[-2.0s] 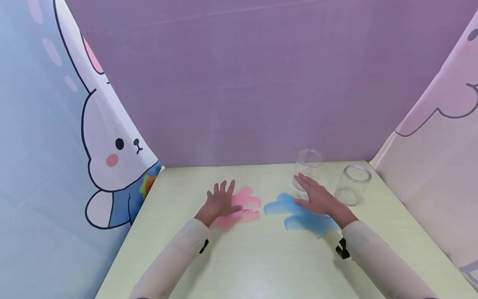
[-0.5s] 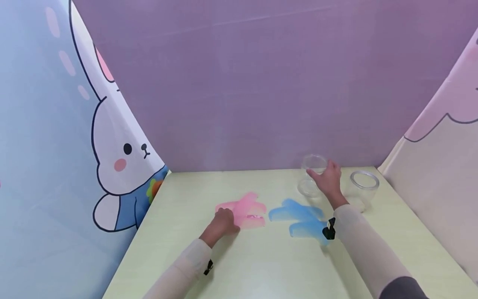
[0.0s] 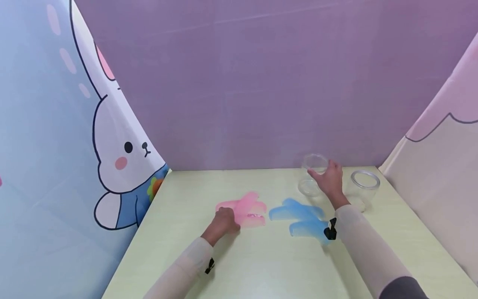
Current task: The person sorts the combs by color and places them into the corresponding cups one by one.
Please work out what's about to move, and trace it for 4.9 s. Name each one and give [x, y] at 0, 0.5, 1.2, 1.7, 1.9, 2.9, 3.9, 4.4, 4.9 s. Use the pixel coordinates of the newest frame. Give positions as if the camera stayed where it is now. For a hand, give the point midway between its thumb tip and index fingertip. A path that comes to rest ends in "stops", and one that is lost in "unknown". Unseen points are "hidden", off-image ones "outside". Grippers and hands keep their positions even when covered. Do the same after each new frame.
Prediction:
pink comb: [242, 206] [244, 205] [250, 193] [264, 179] [271, 174] [294, 163] [309, 171] stops
left hand: [233, 227] [232, 225] [237, 207] [250, 190] [256, 186] [279, 169] [268, 167] [252, 177] [232, 193]

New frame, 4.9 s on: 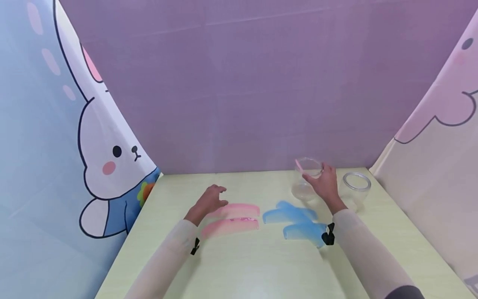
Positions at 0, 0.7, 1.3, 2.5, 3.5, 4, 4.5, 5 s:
pink comb: [235, 210] [235, 210] [234, 209] [234, 205] [246, 190] [256, 176] [265, 170] [273, 168]
left hand: [225, 197] [213, 217] [212, 215] [213, 213] [229, 195] [237, 187] [247, 181] [254, 176]

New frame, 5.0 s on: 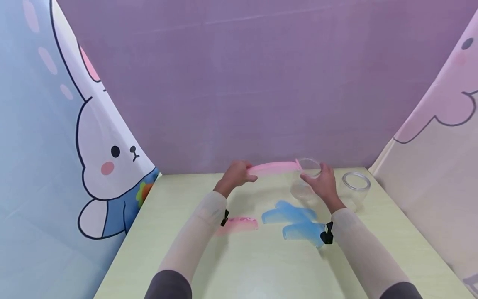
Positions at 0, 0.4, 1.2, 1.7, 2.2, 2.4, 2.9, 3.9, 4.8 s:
pink comb: [273, 168] [278, 167] [292, 162] [302, 171] stops
left hand: [254, 176] [259, 170] [280, 155] [278, 161] [261, 174] [254, 183] [237, 194] [212, 227] [211, 232]

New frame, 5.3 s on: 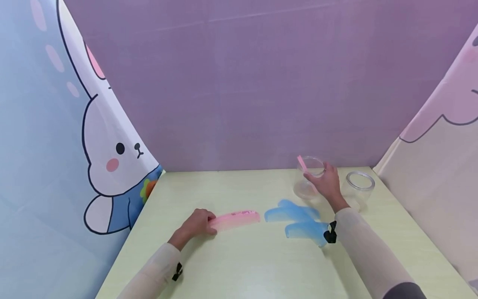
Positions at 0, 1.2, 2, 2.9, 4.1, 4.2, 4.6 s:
pink comb with floral print: [233, 219] [243, 192] [260, 174] [281, 166] [307, 172] stops
left hand: [213, 228] [226, 201] [242, 185] [260, 174] [285, 156] [284, 163] [276, 184]

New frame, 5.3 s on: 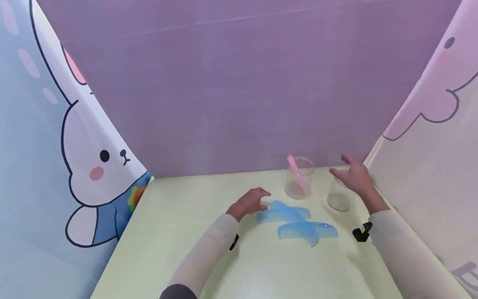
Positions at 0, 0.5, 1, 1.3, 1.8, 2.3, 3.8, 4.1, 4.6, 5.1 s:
blue comb: [296, 219] [296, 219] [296, 219] [297, 220] [298, 220] [296, 220] [306, 182] [312, 178] [318, 175] [325, 174]
left hand: [268, 202] [277, 206] [279, 207] [278, 209] [278, 211] [275, 212] [284, 186] [289, 183] [298, 176] [310, 173]
right hand: [335, 162] [350, 174] [348, 182] stops

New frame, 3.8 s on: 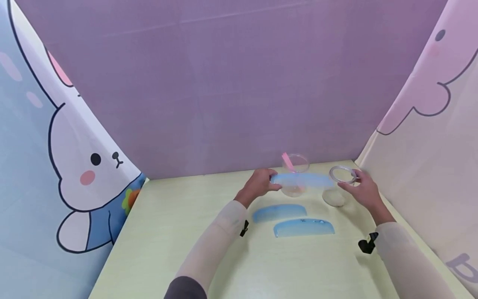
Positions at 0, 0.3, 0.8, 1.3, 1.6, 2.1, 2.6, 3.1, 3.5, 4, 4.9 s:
blue comb: [301, 179] [307, 176] [313, 172] [320, 171] [326, 170] [337, 174] [340, 181] stops
left hand: [279, 184] [284, 181] [293, 174] [305, 171] [310, 167] [322, 166] [310, 180] [281, 191] [265, 198] [261, 215] [259, 217]

